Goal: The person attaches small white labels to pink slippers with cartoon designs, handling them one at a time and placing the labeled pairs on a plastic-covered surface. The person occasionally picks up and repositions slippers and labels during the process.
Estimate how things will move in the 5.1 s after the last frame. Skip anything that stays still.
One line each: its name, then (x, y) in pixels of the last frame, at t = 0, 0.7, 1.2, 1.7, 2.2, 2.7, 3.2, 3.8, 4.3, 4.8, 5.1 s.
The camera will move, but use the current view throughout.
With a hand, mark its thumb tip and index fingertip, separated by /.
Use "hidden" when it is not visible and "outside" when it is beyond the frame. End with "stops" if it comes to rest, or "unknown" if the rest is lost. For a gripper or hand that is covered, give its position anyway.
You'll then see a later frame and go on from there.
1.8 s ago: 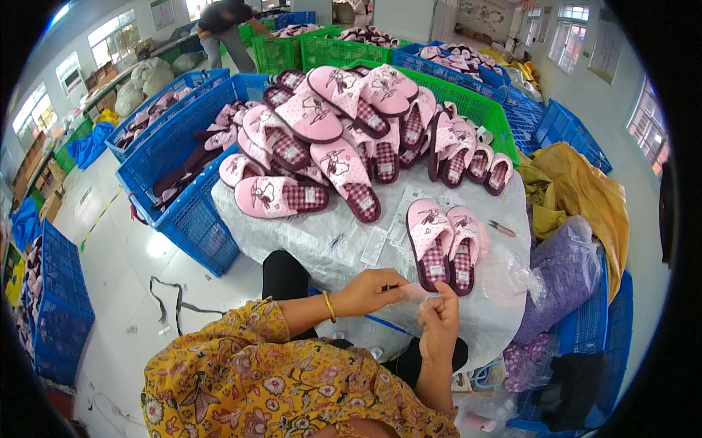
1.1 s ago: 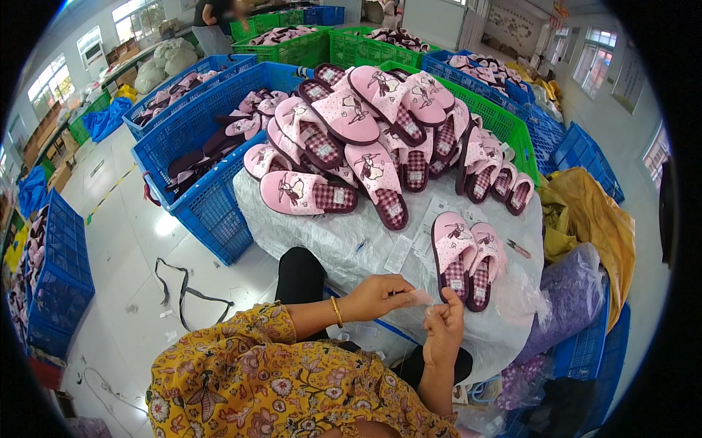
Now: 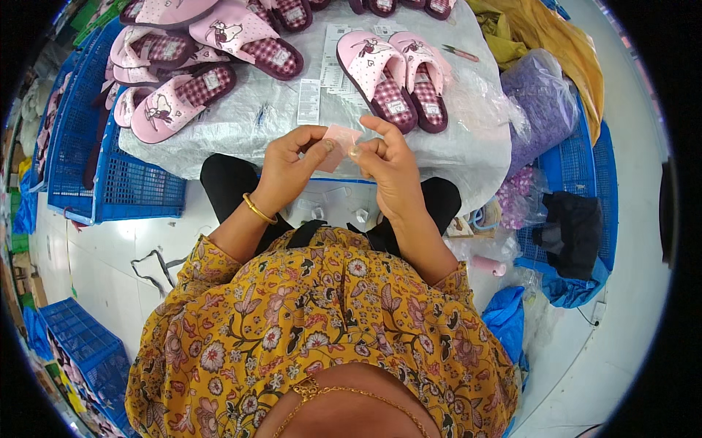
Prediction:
pink paper hang tag: (338, 147) (320, 119) (332, 126) (346, 183) (337, 194) (366, 185) hidden hidden hidden hidden hidden
left hand: (328, 145)/(332, 138) (307, 118)/(309, 111) (319, 131)/(319, 125) (323, 148)/(344, 165) (350, 177)/(343, 174) (348, 170)/(342, 166) (208, 53)/(208, 55) outside outside (281, 35)/(297, 15) (294, 100)/(324, 75)
right hand: (353, 153)/(361, 124) (345, 159)/(347, 140) (351, 160)/(353, 154) (362, 168)/(363, 162) (358, 178)/(358, 171) (360, 170)/(358, 155) (354, 172)/(352, 163) (352, 173)/(350, 167) (347, 177)/(346, 173) stops

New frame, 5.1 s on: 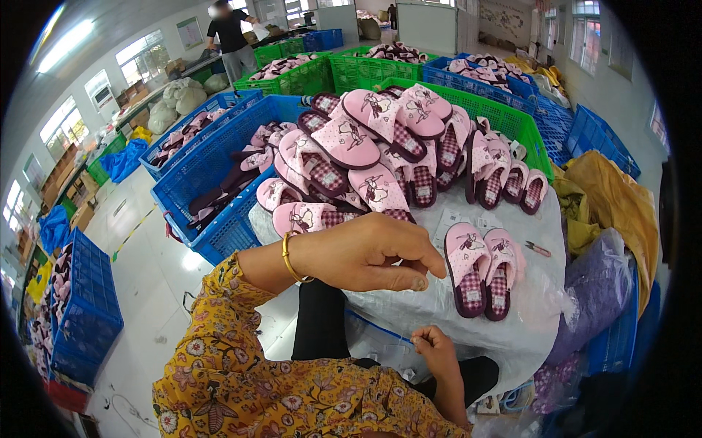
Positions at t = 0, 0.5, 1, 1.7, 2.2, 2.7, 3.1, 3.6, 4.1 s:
thin tag fastener string: hidden hidden hidden hidden hidden hidden hidden (413, 362) (430, 350)
left hand: (420, 286)/(438, 278) (420, 311)/(440, 300) (419, 380)/(454, 370) outside outside/(417, 430) (364, 341)/(388, 337) (397, 274)/(399, 270) (403, 265)/(407, 250) (421, 256)/(421, 244)
right hand: (414, 339)/(413, 336) (416, 341)/(415, 338) (414, 342)/(414, 339) (409, 340)/(408, 336) (411, 336)/(411, 332) (406, 332)/(407, 328) (403, 342)/(403, 338) (414, 358)/(413, 353) (431, 351)/(430, 347)

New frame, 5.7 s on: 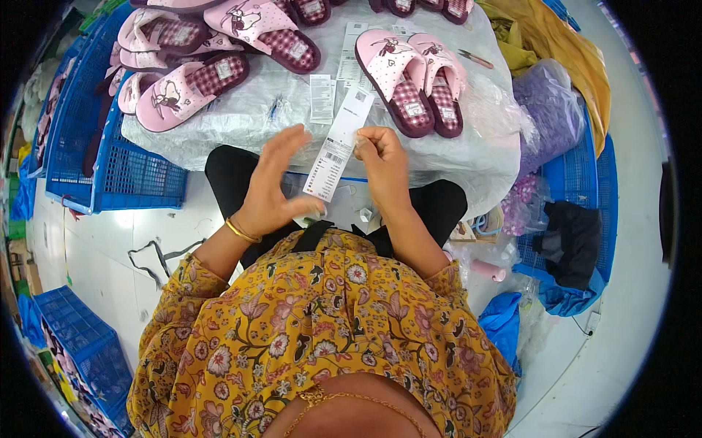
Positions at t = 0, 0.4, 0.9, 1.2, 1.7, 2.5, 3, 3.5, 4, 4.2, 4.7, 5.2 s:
long white barcode label: (339, 143) (333, 145) (329, 174) (337, 168) (335, 170) (332, 166) (348, 161) hidden hidden hidden hidden hidden
left hand: (319, 188)/(315, 151) (325, 159)/(328, 151) (336, 168)/(338, 157) (323, 147)/(328, 144) (337, 154)/(340, 155) (335, 150)/(334, 150) (340, 162)/(339, 157) (337, 165)/(335, 163) (352, 162)/(347, 159) (355, 163)/(351, 161) (344, 100)/(340, 89) (350, 56)/(348, 45)
right hand: (357, 139)/(357, 134) (352, 150)/(353, 142) (348, 161)/(350, 151) (363, 150)/(364, 143) (360, 148)/(360, 141) (359, 155)/(363, 141) (354, 159)/(357, 149) (351, 170)/(350, 166) (357, 174)/(360, 168) (362, 174)/(365, 171) (366, 177)/(368, 173) (368, 181)/(372, 178)

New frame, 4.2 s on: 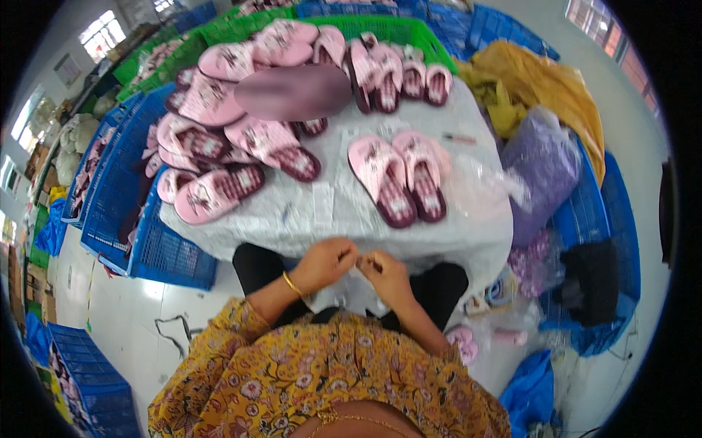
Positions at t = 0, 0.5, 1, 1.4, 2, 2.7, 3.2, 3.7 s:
pink paper hang tag: hidden hidden hidden hidden hidden (375, 270) (386, 274) (354, 270)
thin tag fastener string: hidden hidden hidden hidden hidden (399, 252) (398, 249) (362, 244)
left hand: (353, 257)/(351, 255) (341, 204)/(337, 194) (345, 163)/(342, 152) (369, 130)/(370, 122) (375, 127)/(369, 119) (347, 119)/(338, 111) (320, 195)/(319, 179) (310, 193)/(304, 196)
right hand: (361, 265)/(364, 262) (365, 267)/(368, 264) (367, 271)/(371, 268) (378, 273)/(381, 271) (388, 276)/(390, 274) (399, 256)/(398, 256) (397, 255)/(397, 251) (360, 249)/(362, 241)

